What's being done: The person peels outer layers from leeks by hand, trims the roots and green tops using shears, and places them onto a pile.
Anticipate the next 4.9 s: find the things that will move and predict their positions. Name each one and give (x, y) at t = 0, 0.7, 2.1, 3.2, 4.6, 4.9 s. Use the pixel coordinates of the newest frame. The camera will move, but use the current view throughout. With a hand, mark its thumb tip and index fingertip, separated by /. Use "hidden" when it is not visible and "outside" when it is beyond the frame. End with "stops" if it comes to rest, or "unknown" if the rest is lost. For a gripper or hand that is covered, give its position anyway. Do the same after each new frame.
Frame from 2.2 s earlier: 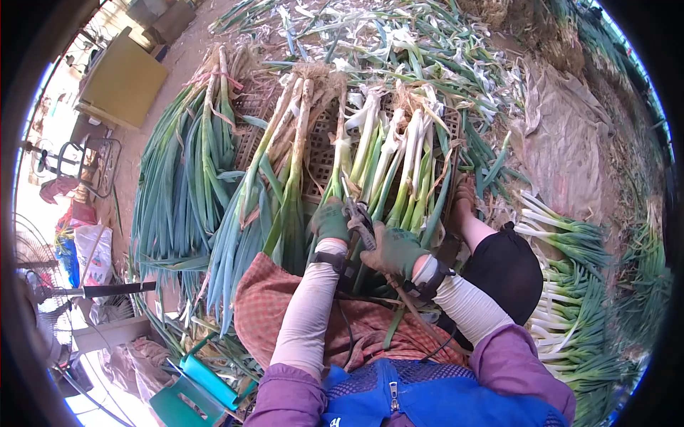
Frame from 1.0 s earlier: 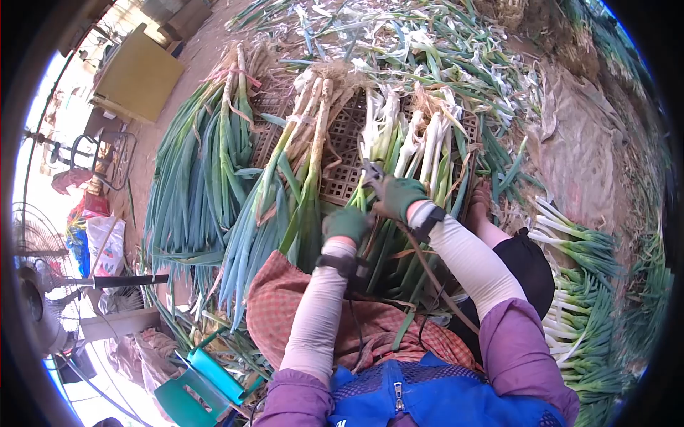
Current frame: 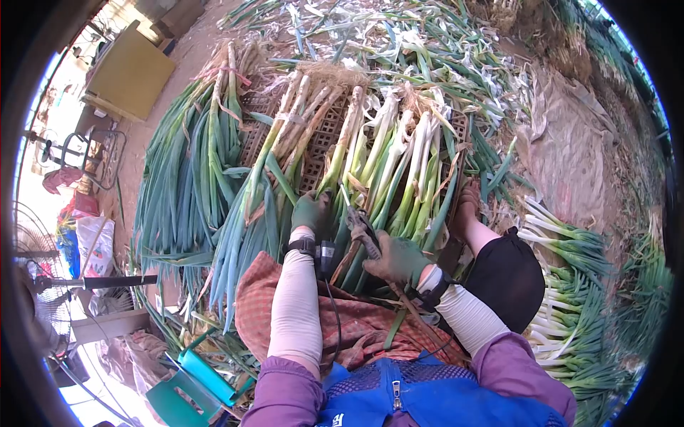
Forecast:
air gun with hose: (362, 231) (366, 159) (374, 199) (372, 200) (349, 202) (355, 177)
thick leek: (330, 178) (333, 183) (349, 186) hidden hidden hidden
long leek: (255, 174) (255, 174) (255, 175) (339, 176) (345, 189) (345, 189)
leek with long blue-green leaves: hidden hidden hidden (274, 152) (319, 189) (322, 195)
left hand: (326, 193)/(320, 194) (331, 197)/(321, 198) (271, 185)/(244, 177) (329, 192)/(320, 192) (318, 197)/(321, 203) (316, 205)/(320, 209)
right hand: (368, 264)/(380, 244) (362, 185)/(381, 176) (375, 229)/(389, 211) (367, 235)/(379, 219) (351, 229)/(366, 217) (352, 207)/(371, 199)

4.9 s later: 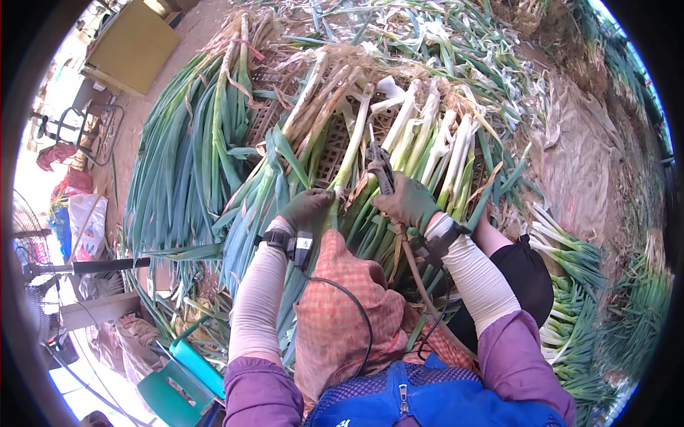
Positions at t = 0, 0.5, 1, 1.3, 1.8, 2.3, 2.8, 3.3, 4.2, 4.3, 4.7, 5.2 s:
air gun with hose: (381, 171) (375, 232) (368, 237) (369, 232) (380, 180) (380, 168) (384, 170) (387, 156) (388, 141) (389, 143) (394, 145) (386, 184)
leek with long blue-green leaves: (339, 186) (339, 178) (345, 182) (347, 179) (356, 180) (353, 169) (353, 169) (351, 168) (352, 185) (350, 185) (350, 184) (372, 179)
left hand: (332, 196)/(335, 201) (333, 179)/(336, 181) (338, 185)/(341, 182) (343, 178)/(345, 186) (356, 191)/(356, 192) (355, 186)/(350, 180) (357, 189)/(348, 184) (358, 196)/(341, 184) (349, 203)/(343, 209) (348, 203)/(342, 209) (347, 205)/(342, 209) (281, 168)/(259, 153)
right hand: (376, 204)/(395, 195) (377, 270)/(389, 246) (367, 269)/(389, 252) (368, 263)/(388, 243) (374, 212)/(393, 199) (374, 198)/(394, 190) (376, 200)/(397, 193) (383, 181)/(402, 177) (383, 170)/(403, 163) (382, 172)/(402, 170) (388, 174)/(406, 165) (388, 214)/(405, 197)

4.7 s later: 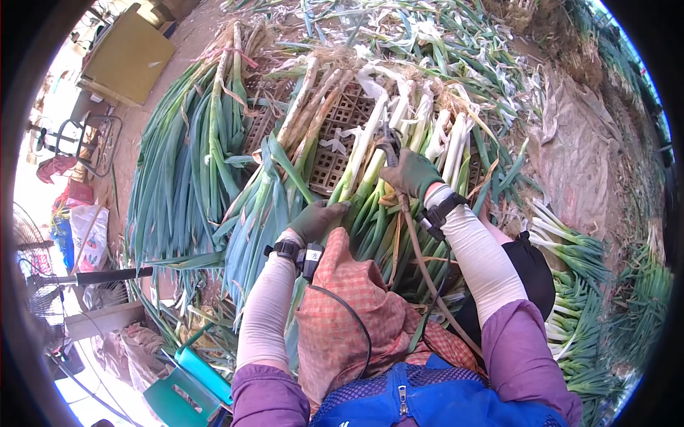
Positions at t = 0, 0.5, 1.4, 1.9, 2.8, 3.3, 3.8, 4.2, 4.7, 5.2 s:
air gun with hose: (389, 147) (382, 187) (376, 227) (379, 220) (385, 211) (382, 131) (382, 186) (392, 215) (386, 225) (363, 218)
leek with long blue-green leaves: (346, 188) (369, 183) (369, 183) (369, 183) hidden hidden hidden hidden hidden hidden
leek: hidden (269, 168) (347, 168) (351, 169) (356, 170) stops
thick leek: hidden hidden hidden hidden hidden hidden (278, 163) (284, 164) (325, 169) (327, 167)
left hand: (345, 209)/(340, 213) (278, 175)/(256, 161) (343, 187)/(334, 185) (341, 178)/(339, 186) (351, 186)/(342, 194) (353, 193)/(340, 195) (316, 181)/(305, 180) (300, 189)/(289, 174) (328, 191)/(314, 186) (322, 171)/(315, 186)
right hand: (383, 177)/(401, 167) (384, 217)/(402, 199) (380, 261)/(392, 240) (379, 257)/(395, 236) (384, 242)/(390, 216) (380, 157)/(393, 158) (384, 217)/(403, 201) (393, 250)/(409, 224) (385, 265)/(394, 237) (370, 253)/(384, 232)

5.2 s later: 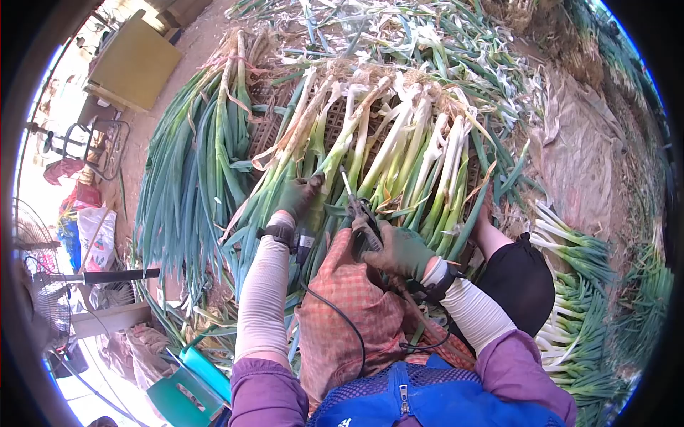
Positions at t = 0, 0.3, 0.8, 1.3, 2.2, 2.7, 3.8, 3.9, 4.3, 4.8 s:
air gun with hose: (361, 220) (369, 181) (364, 172) (374, 196) (382, 158) (372, 172) (372, 199) (375, 171) (372, 151) (385, 207)
thick leek: (327, 171) (331, 173) (335, 173) (344, 175) (335, 165) (336, 172) (331, 178) (332, 179) (330, 176) (318, 185)
left hand: (322, 175)/(317, 189) (321, 173)/(314, 188) (321, 188)/(314, 185) (334, 186)/(324, 176) (339, 183)/(322, 178) (340, 193)/(321, 178) (316, 182)/(316, 192) (319, 184)/(319, 194) (314, 180)/(302, 181) (290, 190)/(276, 182)
right hand: (367, 253)/(382, 233) (365, 213)/(384, 198) (363, 200)/(380, 197) (370, 228)/(391, 214) (372, 184)/(391, 184) (364, 204)/(388, 195) (369, 232)/(387, 213) (370, 203)/(389, 190) (368, 179)/(387, 178) (382, 239)/(398, 221)

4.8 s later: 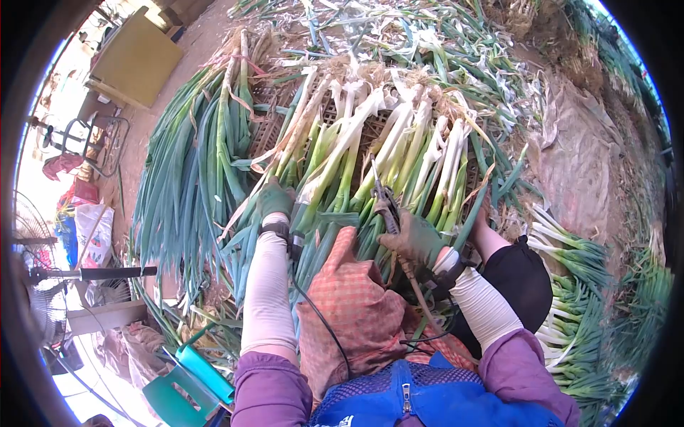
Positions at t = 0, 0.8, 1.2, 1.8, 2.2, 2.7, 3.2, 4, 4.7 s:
air gun with hose: (386, 207) (353, 218) (348, 215) (352, 198) (358, 155) (358, 159) (348, 156) (358, 213) (345, 230)
long leek: (279, 173) (316, 166) (311, 163) (322, 166) (324, 164) (320, 166) (313, 157) (313, 157) (312, 174)
thin leek: hidden hidden hidden hidden (278, 168) (278, 168) (280, 162) (291, 149) (282, 165)
left hand: (290, 189)/(277, 181) (315, 174)/(313, 182) (310, 165)/(307, 170) (313, 164)/(318, 173) (316, 167)/(322, 177) (314, 186)/(320, 174) (302, 171)/(282, 171) (308, 168)/(297, 166) (309, 192)/(299, 179)
right hand: (382, 238)/(399, 221) (356, 253)/(372, 234) (354, 249)/(363, 226) (352, 229)/(367, 214) (354, 181)/(371, 172) (357, 187)/(375, 179) (355, 183)/(372, 168) (357, 249)/(373, 228) (350, 262)/(362, 239)

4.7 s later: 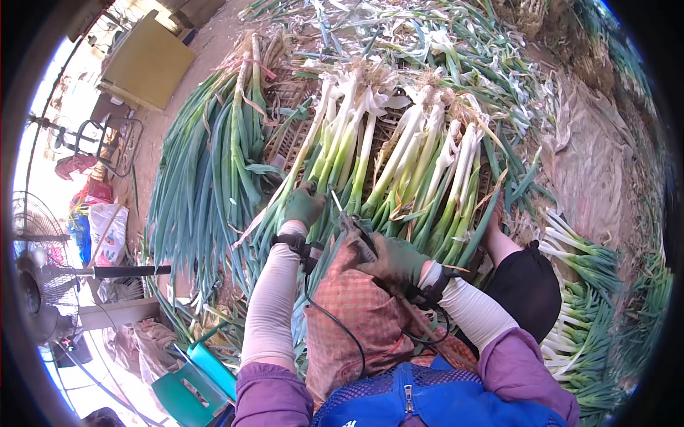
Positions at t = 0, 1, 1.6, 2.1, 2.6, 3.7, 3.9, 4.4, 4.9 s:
air gun with hose: (356, 235) (364, 146) (358, 134) (364, 178) (386, 220) (372, 141) (374, 139) (481, 203) (501, 205)
long leek: (324, 179) (329, 181) (331, 183) (326, 184) (323, 153) (343, 181) (343, 180) (343, 177) (342, 173)
left hand: (321, 196)/(312, 183) (327, 194)/(323, 189) (327, 197)/(323, 191) (291, 190)/(288, 187) (328, 155)/(326, 159) (344, 194)/(336, 190) (344, 194)/(336, 191) (341, 191)/(335, 195) (313, 173)/(306, 170)
right hand: (360, 267)/(373, 243) (361, 174)/(381, 163) (360, 163)/(378, 150) (371, 207)/(387, 189) (381, 252)/(388, 228) (367, 165)/(384, 160) (369, 167)/(385, 162) (461, 217)/(481, 206) (486, 215)/(512, 211)

